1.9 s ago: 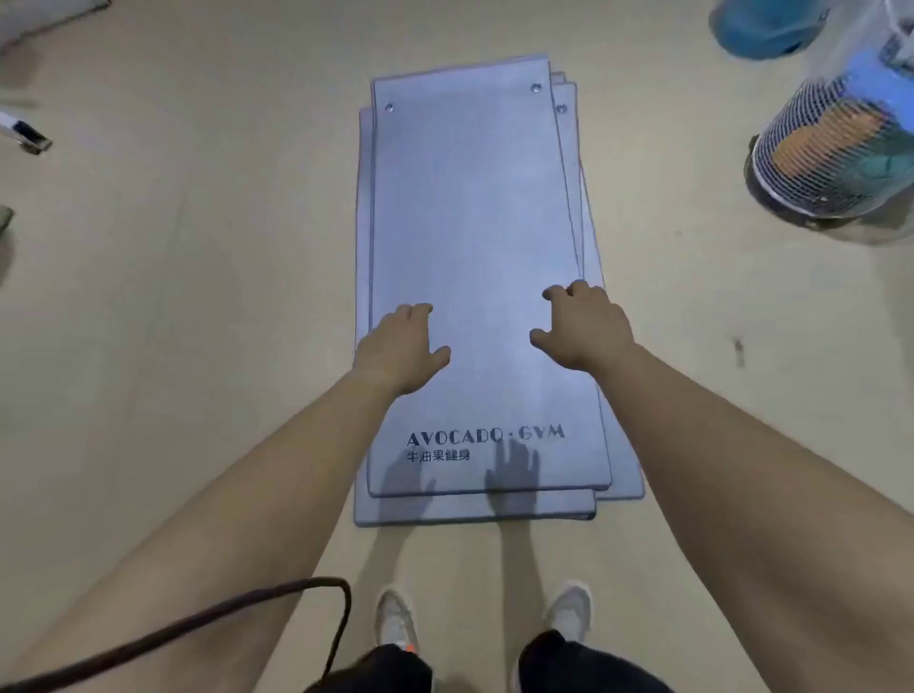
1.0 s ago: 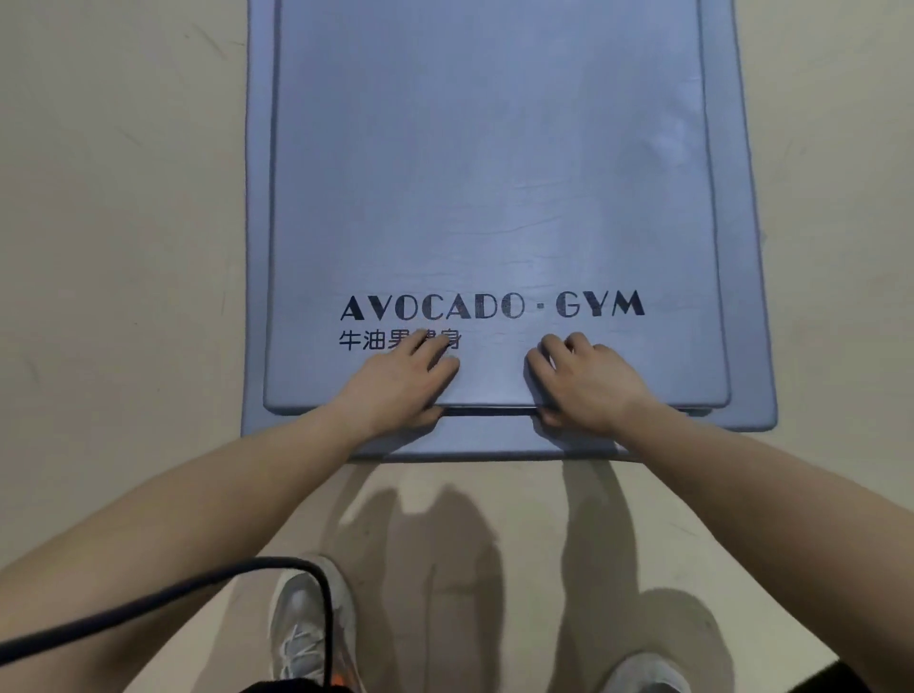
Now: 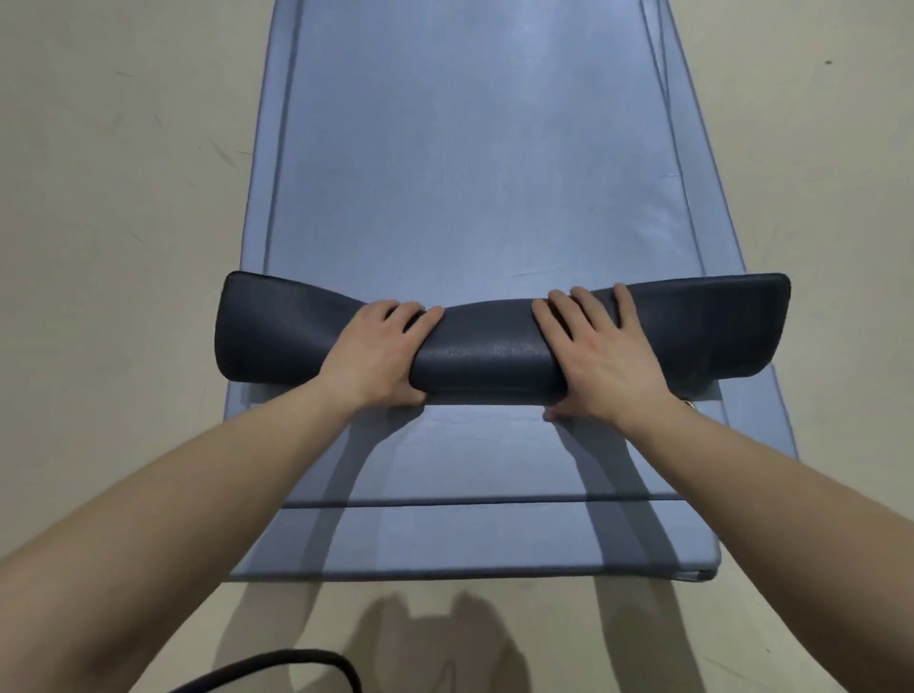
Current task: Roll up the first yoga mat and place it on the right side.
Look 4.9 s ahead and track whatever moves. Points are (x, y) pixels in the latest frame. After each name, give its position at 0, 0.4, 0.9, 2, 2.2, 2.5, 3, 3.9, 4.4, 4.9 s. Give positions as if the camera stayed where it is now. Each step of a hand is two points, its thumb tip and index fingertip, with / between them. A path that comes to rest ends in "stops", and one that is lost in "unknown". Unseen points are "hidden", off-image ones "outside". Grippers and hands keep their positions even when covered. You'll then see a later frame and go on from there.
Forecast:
grey and black yoga mat: (486, 200) (466, 194) (457, 183) (455, 159) (460, 163) (461, 169) (459, 162) (451, 160) (451, 188) (450, 212)
left hand: (425, 393)/(433, 310) (414, 422)/(407, 384) (424, 394)/(419, 303) (422, 384)/(426, 260) (420, 366)/(434, 263) (422, 358)/(433, 268) (437, 333)/(424, 243) (421, 317)/(423, 227) (418, 348)/(410, 235) (412, 339)/(412, 265)
right hand: (546, 414)/(548, 310) (536, 422)/(527, 361) (527, 374)/(532, 339) (510, 376)/(503, 271) (509, 372)/(510, 249) (522, 354)/(512, 276) (516, 319)/(516, 253) (505, 319)/(493, 213) (490, 338)/(487, 246) (512, 344)/(498, 268)

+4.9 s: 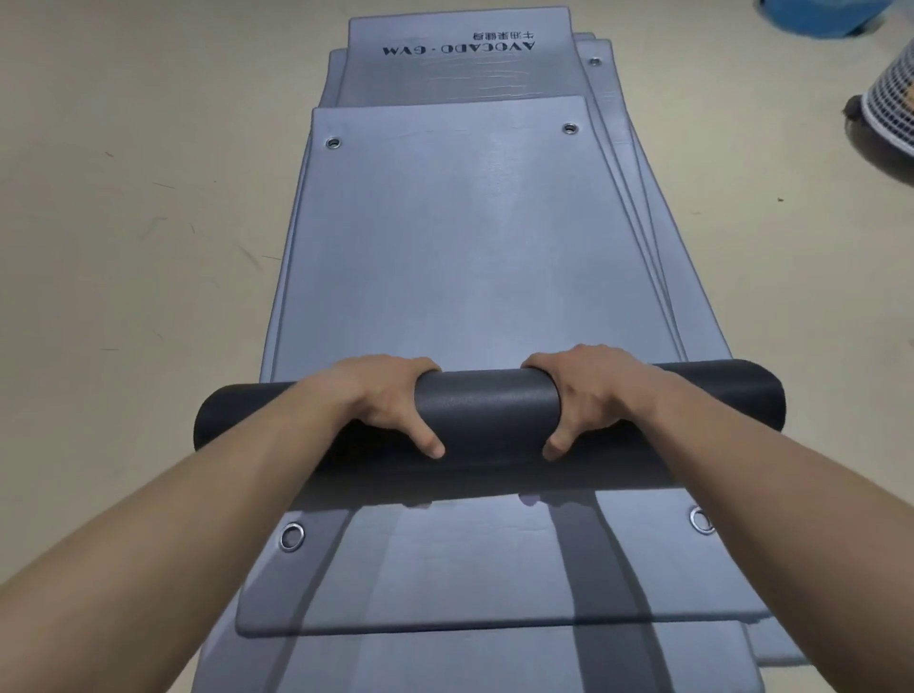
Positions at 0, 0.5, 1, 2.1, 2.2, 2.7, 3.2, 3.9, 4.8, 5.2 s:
grey and black yoga mat: (478, 329) (477, 313) (480, 352) (473, 335) (475, 330) (463, 377) (464, 351) (464, 345) (450, 337) (452, 365)
left hand: (444, 451)/(437, 372) (458, 446)/(446, 332) (430, 463)/(444, 360) (431, 429)/(418, 323) (433, 416)/(422, 318) (423, 437)/(422, 370) (430, 425)/(415, 333) (436, 412)/(410, 307) (412, 410)/(396, 295) (395, 402)/(408, 309)
right hand: (542, 456)/(521, 378) (511, 433)/(520, 332) (504, 498)/(514, 368) (500, 410)/(504, 313) (509, 425)/(523, 310) (519, 479)/(520, 346) (524, 445)/(513, 325) (498, 398)/(505, 312) (474, 389)/(481, 288) (483, 457)/(491, 326)

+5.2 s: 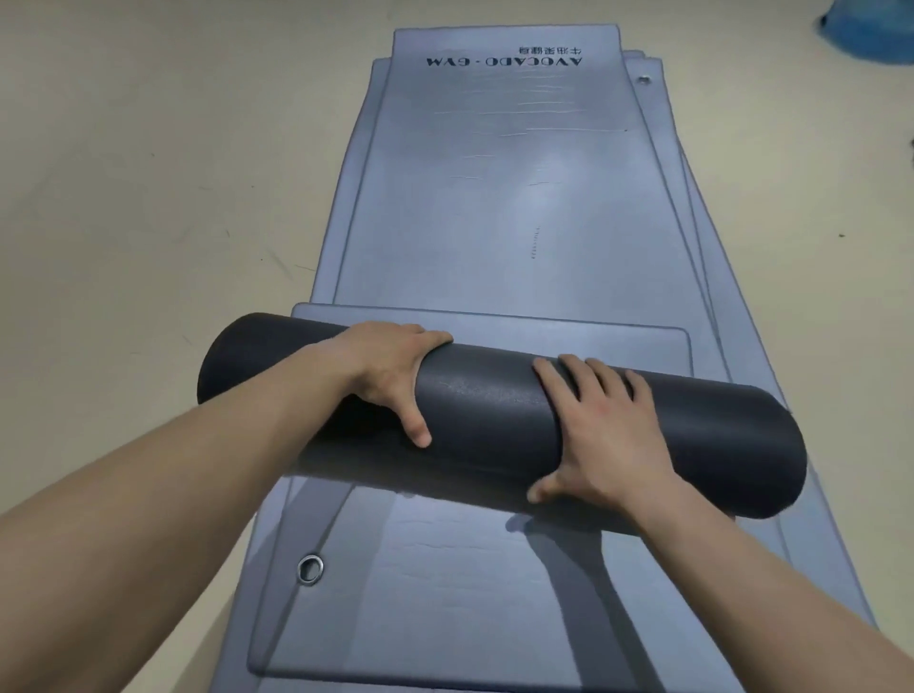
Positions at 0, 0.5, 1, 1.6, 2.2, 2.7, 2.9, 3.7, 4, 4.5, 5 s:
grey and black yoga mat: (493, 404) (500, 355) (525, 384) (622, 463) outside outside outside outside outside outside outside
left hand: (431, 442)/(447, 338) (452, 382)/(445, 293) (519, 405)/(462, 376) (636, 486)/(576, 416) (907, 606)/outside (905, 471)/outside outside/(881, 404) outside/(861, 509) outside/(843, 498) outside outside
right hand: (523, 510)/(537, 366) (526, 409)/(550, 299) (571, 410)/(650, 370) (640, 437)/(657, 435) outside outside outside outside outside outside outside

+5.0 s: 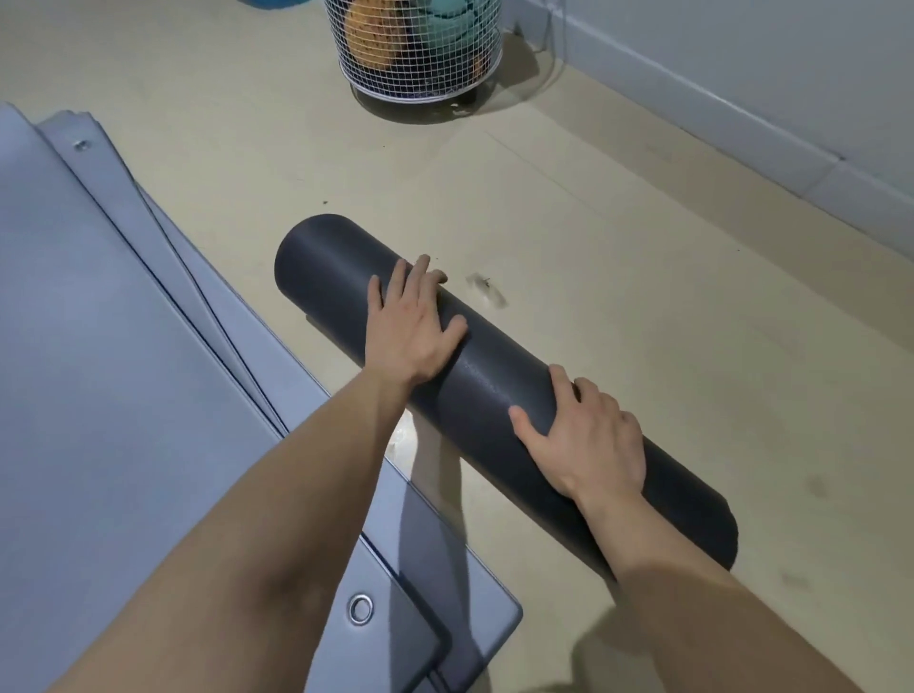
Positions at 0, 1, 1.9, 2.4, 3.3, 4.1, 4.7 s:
grey and black yoga mat: (493, 386) (504, 343) (482, 332) (504, 329) (512, 351) (445, 210) (460, 224)
left hand: (455, 313)/(437, 284) (492, 303)/(478, 276) (441, 272)/(438, 253) (510, 353)/(511, 313) (505, 350)/(409, 347) (456, 226)/(398, 202) (480, 305)/(469, 263)
right hand: (517, 404)/(556, 369) (503, 340)/(530, 333) (522, 371)/(560, 351) (603, 417)/(638, 407) (556, 411)/(617, 374) (494, 275)/(543, 261) (477, 331)/(507, 250)

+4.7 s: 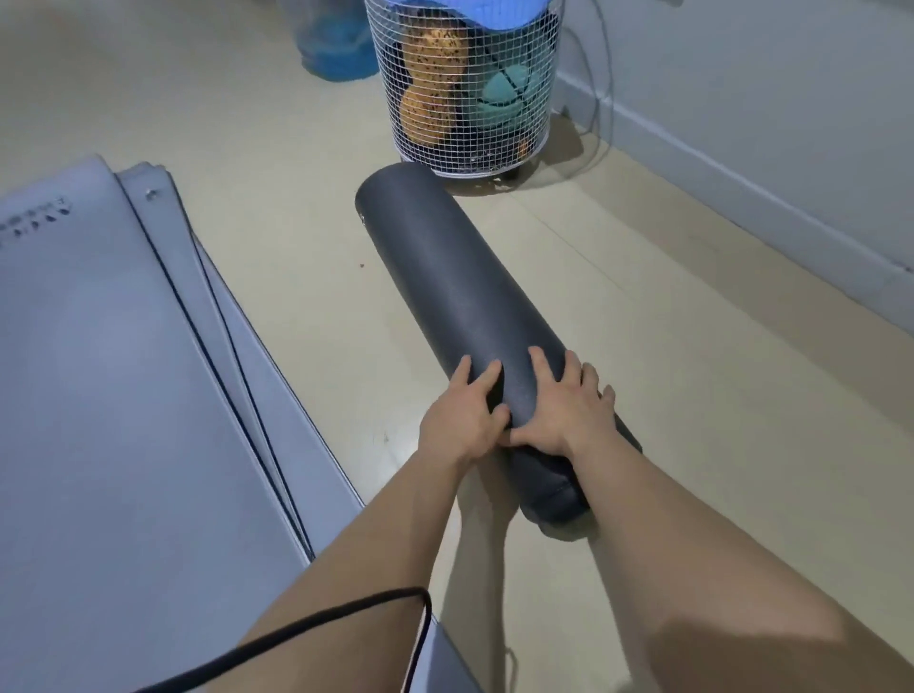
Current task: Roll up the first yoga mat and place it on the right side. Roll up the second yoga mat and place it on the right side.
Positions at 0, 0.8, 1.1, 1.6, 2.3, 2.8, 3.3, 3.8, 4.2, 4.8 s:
grey and black yoga mat: (488, 329) outside stops
grey and black yoga mat: (107, 443) (107, 443) (107, 443) outside outside outside outside outside outside outside
left hand: (503, 401)/(496, 353) outside outside outside outside outside outside outside outside outside
right hand: (497, 427)/(536, 343) (194, 691)/(188, 621) outside outside outside outside outside outside outside outside

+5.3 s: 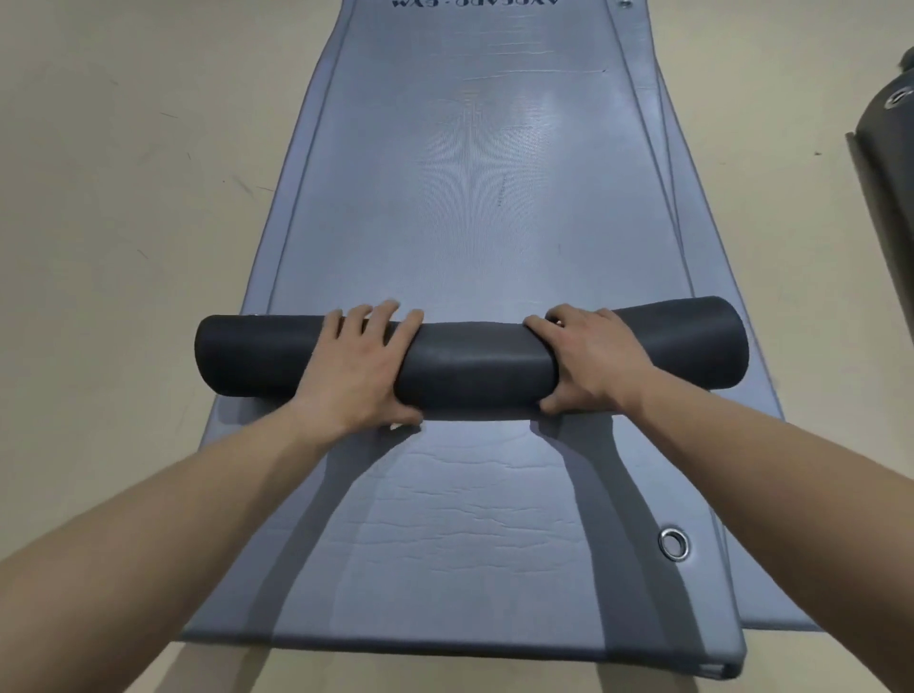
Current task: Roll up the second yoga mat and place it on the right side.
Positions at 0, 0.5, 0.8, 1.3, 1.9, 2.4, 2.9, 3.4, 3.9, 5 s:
grey and black yoga mat: (478, 214) (477, 243) (490, 231) (487, 248) (489, 245) (486, 250) (487, 283) (485, 301) (482, 293) (476, 298)
left hand: (418, 416)/(409, 317) (394, 439)/(414, 381) (414, 415)/(398, 342) (425, 419)/(423, 363) (420, 405)/(421, 334) (441, 416)/(436, 316) (449, 456)/(454, 349) (432, 448)/(445, 395) (458, 436)/(466, 344) (412, 430)/(426, 330)
right hand: (534, 408)/(524, 326) (545, 463)/(549, 372) (541, 412)/(541, 353) (548, 441)/(553, 342) (548, 427)/(538, 314) (546, 432)/(539, 311) (571, 445)/(542, 353) (570, 451)/(545, 385) (552, 455)/(557, 333) (515, 448)/(500, 333)

